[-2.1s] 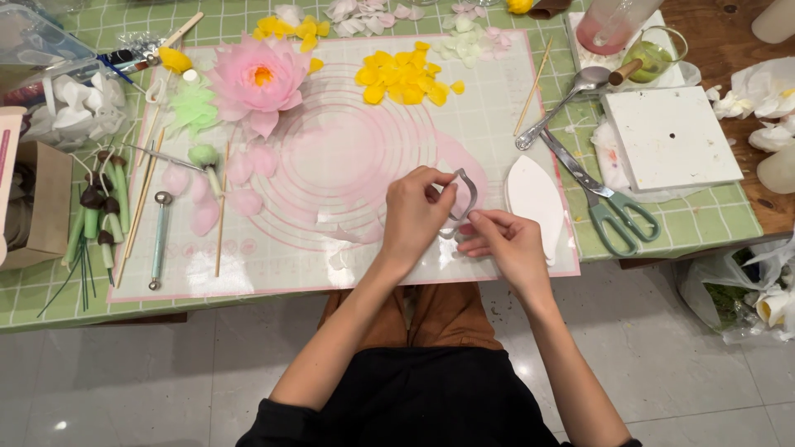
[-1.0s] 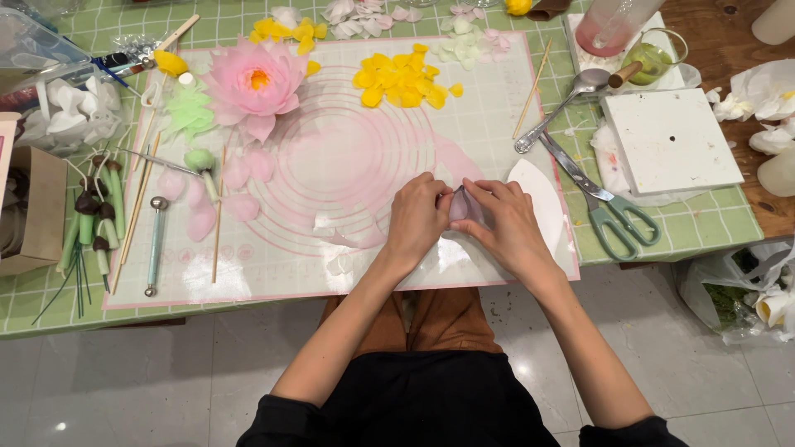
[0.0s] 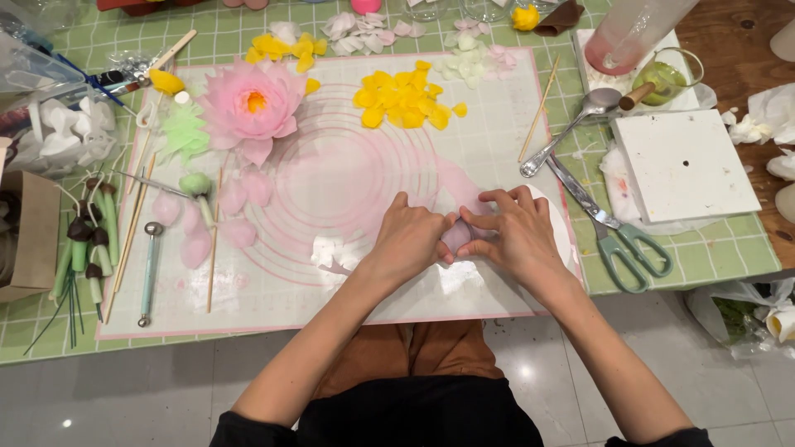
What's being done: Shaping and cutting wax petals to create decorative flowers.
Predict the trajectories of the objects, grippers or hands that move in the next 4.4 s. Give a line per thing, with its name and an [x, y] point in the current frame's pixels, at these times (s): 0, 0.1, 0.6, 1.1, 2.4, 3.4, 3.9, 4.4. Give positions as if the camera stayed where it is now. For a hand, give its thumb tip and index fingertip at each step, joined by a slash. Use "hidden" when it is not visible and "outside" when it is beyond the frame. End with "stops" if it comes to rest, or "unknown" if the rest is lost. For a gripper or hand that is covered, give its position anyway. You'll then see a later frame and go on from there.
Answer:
metal petal cutter: [457, 236] [457, 232] [455, 232] [460, 239] [447, 254] [463, 266] [487, 258] [451, 224]
pink wax petal: hidden hidden hidden hidden [454, 252] [466, 263] [486, 254] [561, 249]
left hand: [453, 253]/[445, 235] [452, 257]/[451, 221] [445, 253]/[462, 201] [447, 261]/[466, 220] [464, 286]/[447, 232] [473, 276]/[472, 254] [484, 239]/[504, 231] [446, 211]/[447, 199]
right hand: [464, 257]/[464, 215] [462, 259]/[464, 215] [470, 257]/[472, 211] [472, 263]/[477, 220] [467, 283]/[471, 239] [486, 284]/[485, 244] [517, 269]/[507, 244] [580, 269]/[572, 255]

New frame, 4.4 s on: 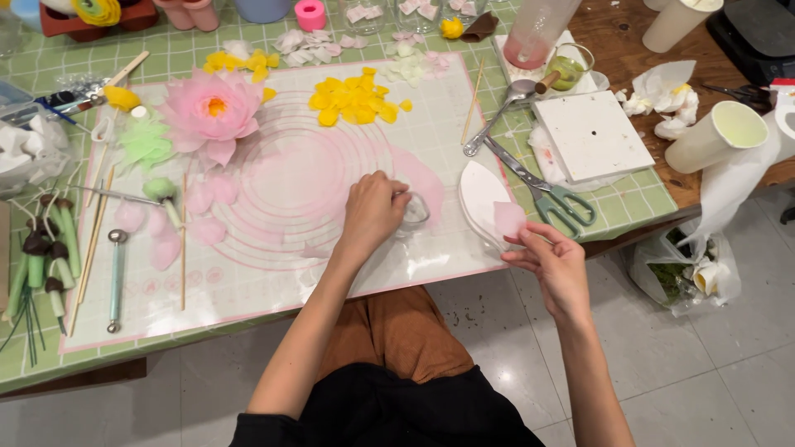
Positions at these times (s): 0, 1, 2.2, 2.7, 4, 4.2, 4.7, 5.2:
left hand: [406, 198]/[405, 188] [486, 160]/[478, 172] [518, 207]/[506, 202] [513, 249]/[506, 240] [504, 241]/[501, 219] [492, 241]/[500, 221] [495, 243]/[496, 232] [495, 235]/[495, 223]

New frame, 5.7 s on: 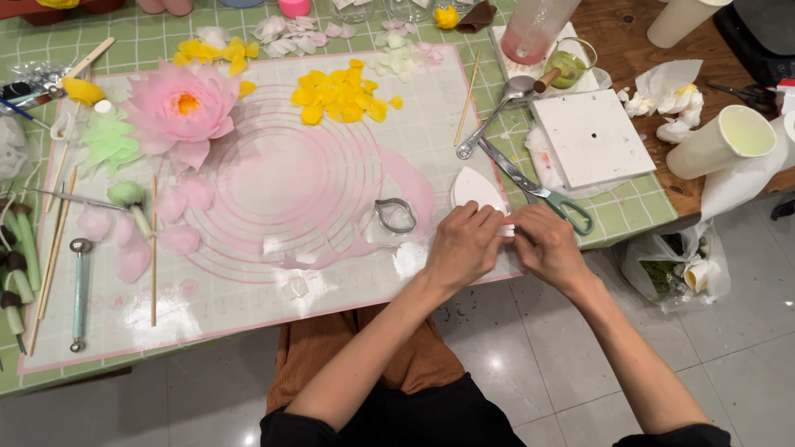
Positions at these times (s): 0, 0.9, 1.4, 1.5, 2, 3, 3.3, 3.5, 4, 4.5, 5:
left hand: [501, 237]/[501, 224] [486, 247]/[486, 218] [467, 223]/[475, 220] [467, 222]/[475, 216] [469, 223]/[480, 213] [482, 224]/[482, 206] [482, 220]/[484, 208] [480, 228]/[480, 209] [473, 217]/[481, 199] [497, 239]/[491, 201] [485, 232]/[481, 223]
right hand: [521, 232]/[508, 221] [517, 228]/[503, 217] [508, 237]/[502, 210] [513, 227]/[498, 207] [512, 216]/[499, 207] [510, 211]/[505, 200] [507, 211]/[503, 205] [506, 212]/[508, 205] [501, 212]/[502, 203] [507, 221]/[501, 207] [510, 233]/[510, 212]

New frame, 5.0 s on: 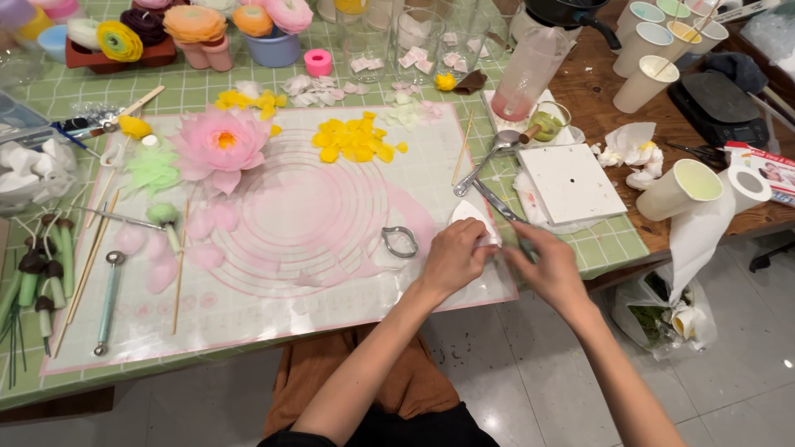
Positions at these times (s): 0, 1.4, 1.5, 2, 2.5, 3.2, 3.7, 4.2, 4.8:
pink wax petal: hidden [488, 249] [489, 253] [502, 272] [452, 267] [446, 279] [440, 276] [439, 272] [450, 274]
ball tool with light blue handle: [108, 303] [108, 303] [108, 303] [108, 303] [108, 303] [108, 303] [251, 295] [416, 287] [421, 274]
left hand: [485, 248]/[482, 239] [478, 222]/[480, 218] [475, 216]/[478, 212] [495, 261]/[512, 242] [451, 258]/[450, 239] [282, 250]/[279, 240] [86, 302]/[85, 299] [402, 296]/[395, 291] [414, 282]/[409, 283]
right hand: [507, 251]/[506, 233] [502, 253]/[490, 256] [511, 260]/[499, 262] [512, 283]/[498, 286] [491, 237]/[439, 224] [467, 242]/[435, 232] [484, 227]/[418, 221] [484, 226]/[411, 223] [497, 227]/[429, 229]

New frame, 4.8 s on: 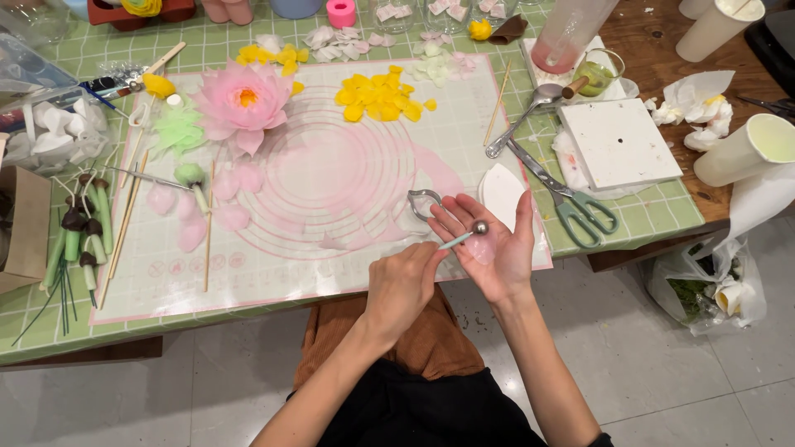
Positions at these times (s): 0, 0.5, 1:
left hand: [442, 252]/[436, 253] [441, 247]/[430, 256] [436, 270]/[438, 254]

